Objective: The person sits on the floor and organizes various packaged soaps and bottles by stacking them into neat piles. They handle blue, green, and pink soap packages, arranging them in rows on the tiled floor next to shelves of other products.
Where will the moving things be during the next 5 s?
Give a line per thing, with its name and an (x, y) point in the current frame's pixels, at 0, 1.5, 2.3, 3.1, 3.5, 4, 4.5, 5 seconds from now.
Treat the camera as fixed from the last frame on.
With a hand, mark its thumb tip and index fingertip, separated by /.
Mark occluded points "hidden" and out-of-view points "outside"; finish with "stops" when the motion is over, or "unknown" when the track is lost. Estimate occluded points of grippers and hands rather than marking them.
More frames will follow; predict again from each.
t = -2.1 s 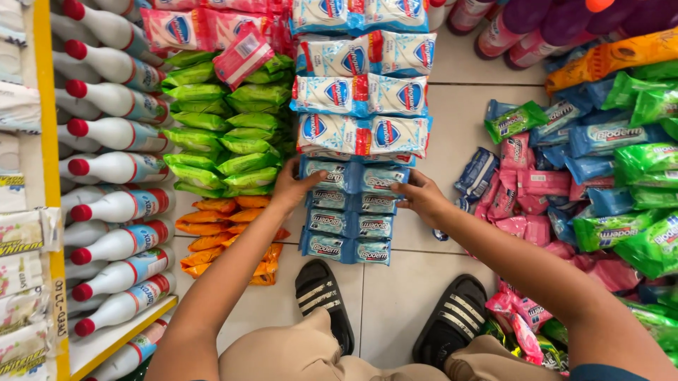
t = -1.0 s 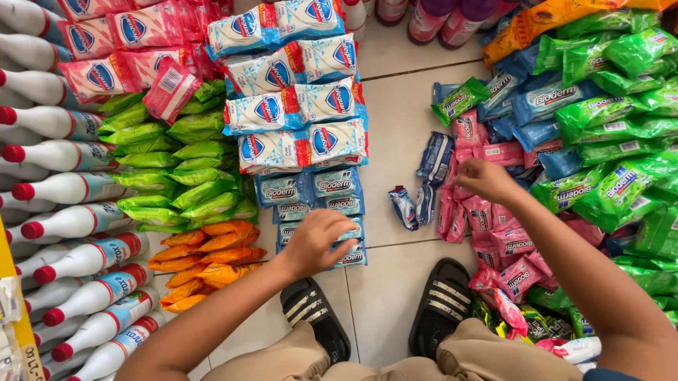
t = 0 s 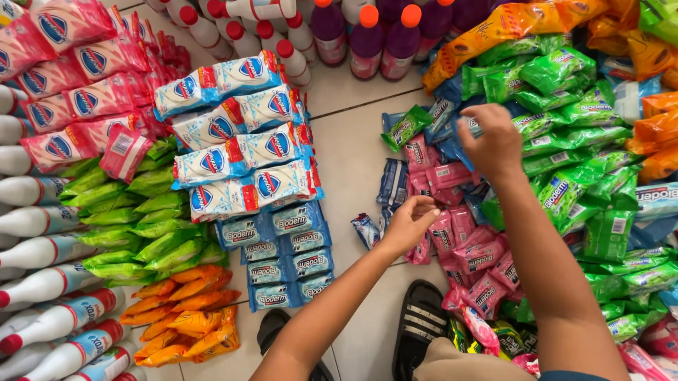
green Bioderm soap strip: (540, 125) (474, 146) (331, 216) (218, 235) (236, 212) (376, 173) (378, 193) (429, 190)
left hand: (437, 213)/(432, 202) (463, 175)/(454, 119) (358, 252)/(341, 197) (121, 250)/(154, 196) (101, 271)/(123, 190) (376, 202)/(346, 171) (394, 208)/(363, 173) (417, 221)/(399, 167)
right hand: (460, 123)/(466, 114) (487, 172)/(490, 129) (376, 268)/(353, 175) (346, 221)/(328, 220) (375, 197)/(363, 188) (396, 168)/(413, 152) (366, 234)/(379, 158) (424, 200)/(435, 150)

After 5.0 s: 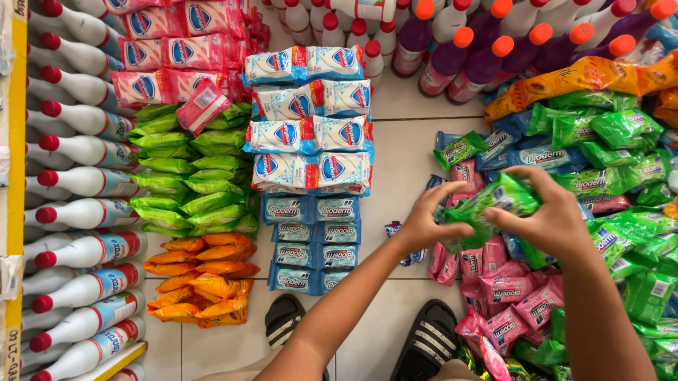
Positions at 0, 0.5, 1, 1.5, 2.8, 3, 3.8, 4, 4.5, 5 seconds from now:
green Bioderm soap strip: (489, 208) (472, 150) (418, 116) (420, 109) (427, 109) (416, 109) stops
blue Bioderm soap strip: (542, 159) (542, 159) (542, 159) (542, 159) (542, 159) (542, 159) (542, 159) (542, 159) (520, 161) (500, 163)
single green soap packet: (460, 149) (460, 149) (460, 149) (460, 149) (460, 149) (460, 149) (442, 167) (452, 171) stops
left hand: (469, 236)/(462, 180) (408, 159)/(433, 159) (387, 118)/(370, 123) (395, 117)/(366, 111) (409, 136)/(405, 101) (429, 168)/(408, 148) (434, 191)/(420, 175) (435, 184)/(432, 157) (481, 179)/(472, 150) (496, 182)/(493, 148)
right hand: (488, 215)/(509, 170) (507, 137)/(512, 127) (449, 113)/(450, 108) (445, 107)/(454, 106) (451, 119)/(457, 105) (428, 152)/(435, 140) (432, 165)/(435, 151) (441, 173)/(441, 162) (489, 153)/(493, 127) (505, 174)/(500, 140)

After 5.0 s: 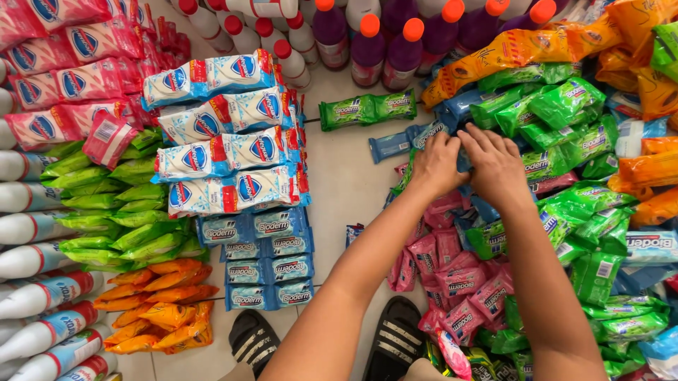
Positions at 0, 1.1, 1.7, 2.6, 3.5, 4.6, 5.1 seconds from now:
blue Bioderm soap strip: (464, 159) (383, 247) (225, 268) (373, 245) (388, 259) (270, 257) (275, 252)
left hand: (467, 176)/(458, 138) (420, 293)/(409, 201) (226, 272)/(237, 213) (390, 262)/(369, 221) (407, 271)/(377, 232) (244, 272)/(237, 245) (247, 259)/(239, 242)
right hand: (472, 168)/(462, 133) (365, 270)/(391, 208) (356, 271)/(335, 233) (393, 251)/(398, 222) (390, 272)/(395, 223) (309, 255)/(309, 237) (309, 250)/(318, 233)

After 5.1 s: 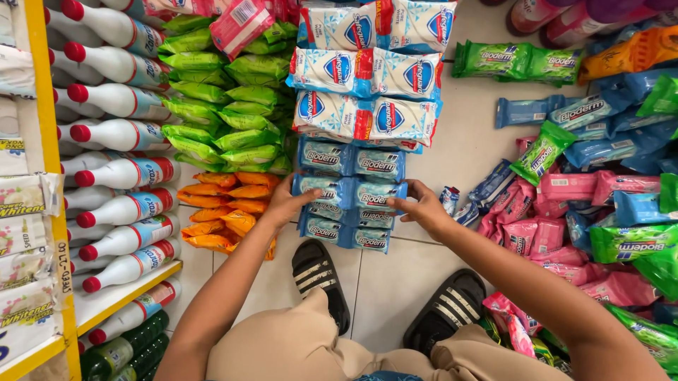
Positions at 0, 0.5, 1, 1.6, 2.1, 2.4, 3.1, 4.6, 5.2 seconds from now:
blue Bioderm soap strip: (349, 194) (348, 189) (340, 188) (368, 196) stops
blue Bioderm soap strip: (581, 110) (581, 110) (581, 110) (581, 110) (576, 116) (574, 138) (674, 192) (572, 209) (481, 164)
left hand: (319, 192)/(309, 173) (314, 185)/(314, 174) (310, 183)/(296, 172) (389, 240)/(380, 199) (561, 131)/(570, 102) (581, 163)/(560, 125) (594, 246)/(611, 204) (564, 224)/(592, 187) (483, 173)/(470, 111)
right hand: (389, 202)/(395, 187) (394, 194)/(400, 187) (397, 200)/(405, 183) (490, 161)/(506, 143) (569, 129)/(586, 116) (589, 125)/(588, 127) outside (583, 259)/(585, 177) (568, 229)/(562, 186)

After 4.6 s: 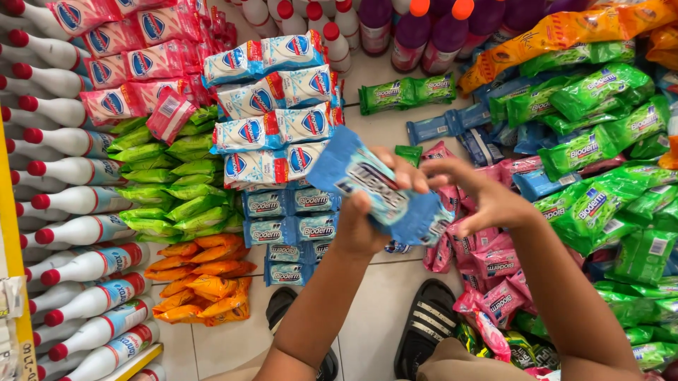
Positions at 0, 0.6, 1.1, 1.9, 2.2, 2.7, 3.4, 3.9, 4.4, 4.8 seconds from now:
blue Bioderm soap strip: (379, 190) (357, 178) (432, 199) (437, 194) (441, 199) (341, 264) (323, 256) (320, 252) (320, 252) (313, 250)
left hand: (368, 202)/(395, 172) (311, 180)/(307, 142) (450, 215)/(417, 181) (451, 236)/(429, 175) (419, 246)/(435, 192) (307, 292)/(322, 257) (294, 260)/(273, 242) (291, 258)/(289, 243) (291, 256)/(280, 242) (292, 257)/(280, 243)
right hand: (452, 233)/(434, 169) (464, 215)/(452, 182) (451, 197)/(456, 171) (429, 209)/(445, 158) (445, 203)/(455, 152) (382, 252)/(374, 231) (351, 254)/(361, 238) (348, 249)/(352, 248) (353, 260)/(357, 233) (350, 273)/(324, 255)

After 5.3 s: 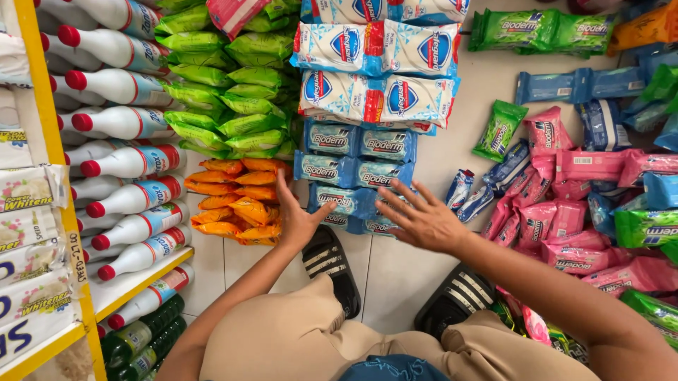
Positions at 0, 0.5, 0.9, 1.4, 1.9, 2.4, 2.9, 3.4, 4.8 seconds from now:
blue Bioderm soap strip: (358, 202) (360, 201) (363, 203) (370, 210) (370, 210) (370, 210) (370, 210) (370, 210) hidden
blue Bioderm soap strip: (558, 86) (558, 86) (558, 86) (558, 86) (558, 86) (558, 86) (589, 93) (615, 113) (595, 194)
left hand: (334, 204)/(279, 171) (330, 201)/(298, 168) (334, 202)/(321, 174) (350, 214)/(338, 181) (352, 215)/(349, 176) (575, 161)/(602, 127) (576, 104)/(575, 71) (598, 128)/(595, 107) (586, 246)/(574, 228)
right hand: (390, 233)/(376, 204) (397, 225)/(397, 182) (408, 208)/(407, 197) (409, 215)/(429, 186) (393, 230)/(387, 198) (613, 122)/(644, 92) (616, 99)/(617, 88) (637, 107)/(633, 92) (569, 205)/(566, 170)

